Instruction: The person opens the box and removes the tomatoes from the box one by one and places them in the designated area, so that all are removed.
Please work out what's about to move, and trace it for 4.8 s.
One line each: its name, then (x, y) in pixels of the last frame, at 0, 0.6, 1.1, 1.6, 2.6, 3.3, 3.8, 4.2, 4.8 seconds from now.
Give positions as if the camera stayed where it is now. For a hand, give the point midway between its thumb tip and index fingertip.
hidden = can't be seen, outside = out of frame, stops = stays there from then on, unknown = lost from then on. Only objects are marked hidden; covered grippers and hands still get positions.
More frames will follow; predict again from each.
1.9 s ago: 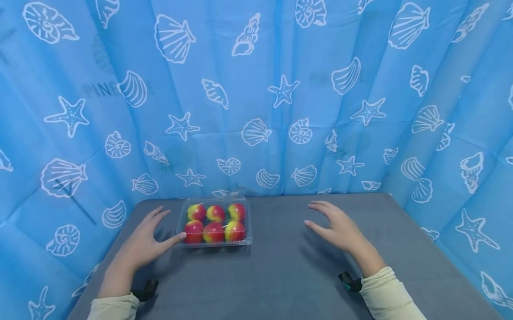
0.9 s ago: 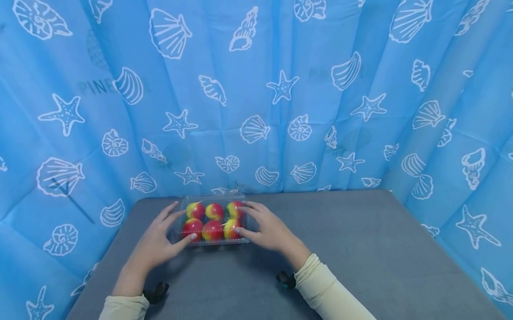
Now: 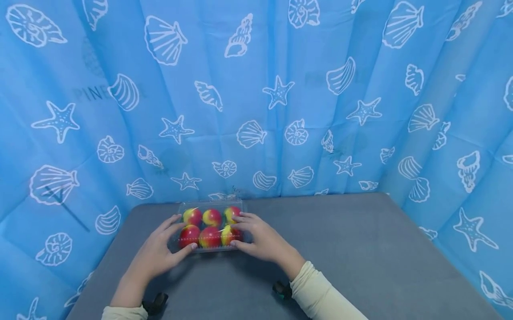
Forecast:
clear plastic clamshell box: (210, 227) (211, 227) (215, 227) (225, 230) (254, 243) stops
red and yellow tomato: (231, 236) (231, 236) (235, 237) (246, 240) (278, 252) stops
red and yellow tomato: (232, 215) (233, 215) (237, 216) (246, 218) (274, 228) stops
left hand: (196, 236) (197, 237) (201, 237) (212, 240) (241, 257) (243, 257) (241, 257) (237, 247) (229, 245)
right hand: (236, 236) (237, 237) (241, 239) (252, 242) (285, 255) (287, 256) (287, 254) (290, 240) (296, 240)

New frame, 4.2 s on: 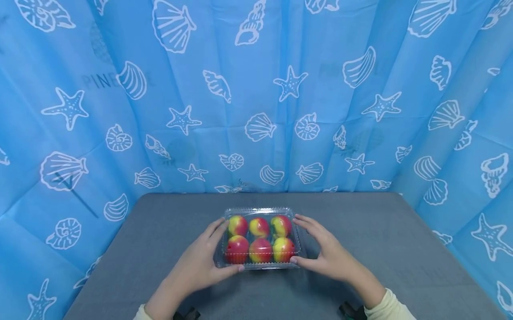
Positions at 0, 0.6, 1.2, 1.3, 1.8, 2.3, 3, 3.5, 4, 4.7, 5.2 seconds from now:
left hand: (242, 243) (234, 240) (233, 242) (233, 244) (234, 244) (233, 243) (231, 242) stops
right hand: (296, 239) (302, 239) (300, 245) (300, 246) (301, 246) (301, 243) (301, 242) (301, 241) (301, 245) (300, 249) (300, 250)

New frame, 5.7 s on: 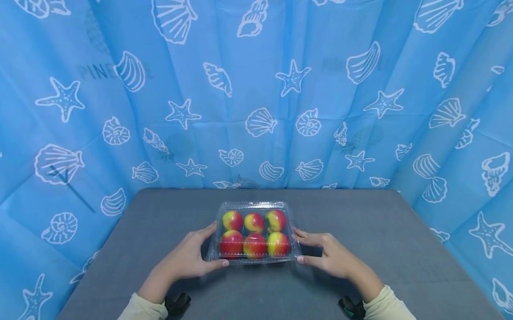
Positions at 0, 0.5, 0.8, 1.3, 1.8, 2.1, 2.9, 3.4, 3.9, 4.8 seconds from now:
clear plastic clamshell box: (254, 233) (254, 233) (254, 233) (252, 232) (253, 231) (252, 231) (254, 231) (254, 236) (256, 245) (260, 248)
red and yellow tomato: (278, 244) (278, 244) (278, 244) (278, 244) (278, 244) (278, 244) (278, 244) (280, 253) (281, 263) (286, 267)
red and yellow tomato: (276, 220) (276, 220) (276, 220) (276, 220) (276, 220) (276, 220) (276, 220) (277, 227) (279, 236) (283, 238)
left hand: (229, 240) (228, 240) (228, 240) (227, 238) (227, 240) (226, 240) (229, 241) (230, 247) (232, 254) (239, 247)
right hand: (299, 247) (299, 248) (299, 249) (296, 251) (295, 249) (295, 250) (296, 255) (300, 260) stops

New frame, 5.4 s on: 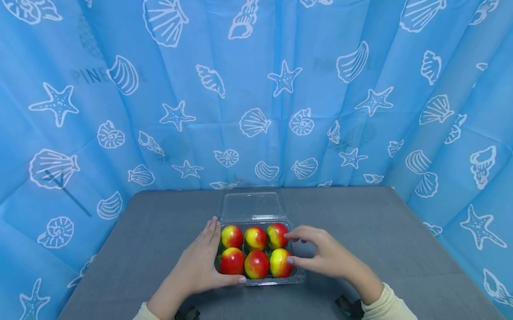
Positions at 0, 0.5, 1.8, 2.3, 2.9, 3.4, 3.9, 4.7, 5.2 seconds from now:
red and yellow tomato: (281, 263) (281, 263) (282, 264) (285, 258) (300, 235) (317, 219) (334, 211) (346, 213) (348, 215)
right hand: (290, 250) (282, 260) (282, 262) (287, 255) (307, 233) (327, 216) (342, 209) (355, 213) (356, 215)

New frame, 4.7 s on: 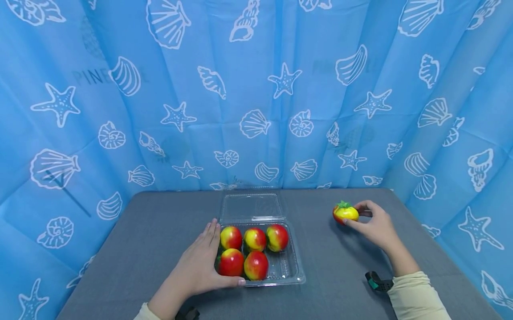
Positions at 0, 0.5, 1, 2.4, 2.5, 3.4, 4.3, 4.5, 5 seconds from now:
red and yellow tomato: (345, 214) (347, 216) (346, 219) (351, 223) stops
right hand: (354, 214) (355, 216) (355, 219) (357, 217) (357, 217) (352, 211) (300, 225) (289, 229) (281, 234)

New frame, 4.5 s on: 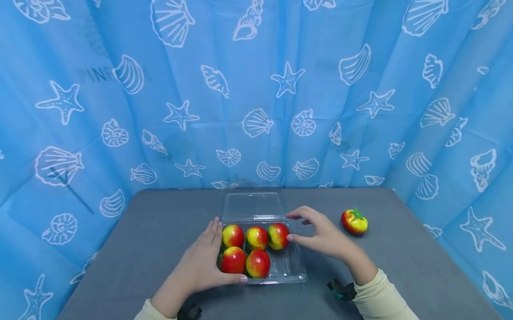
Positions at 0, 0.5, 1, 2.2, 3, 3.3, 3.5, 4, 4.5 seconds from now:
red and yellow tomato: (278, 236) (279, 236) (279, 236) (279, 237) (281, 232) (284, 228) (286, 225) (299, 217) (311, 216)
right hand: (291, 228) (283, 233) (280, 235) (282, 237) (285, 231) (289, 227) (293, 223) (307, 215) (319, 214)

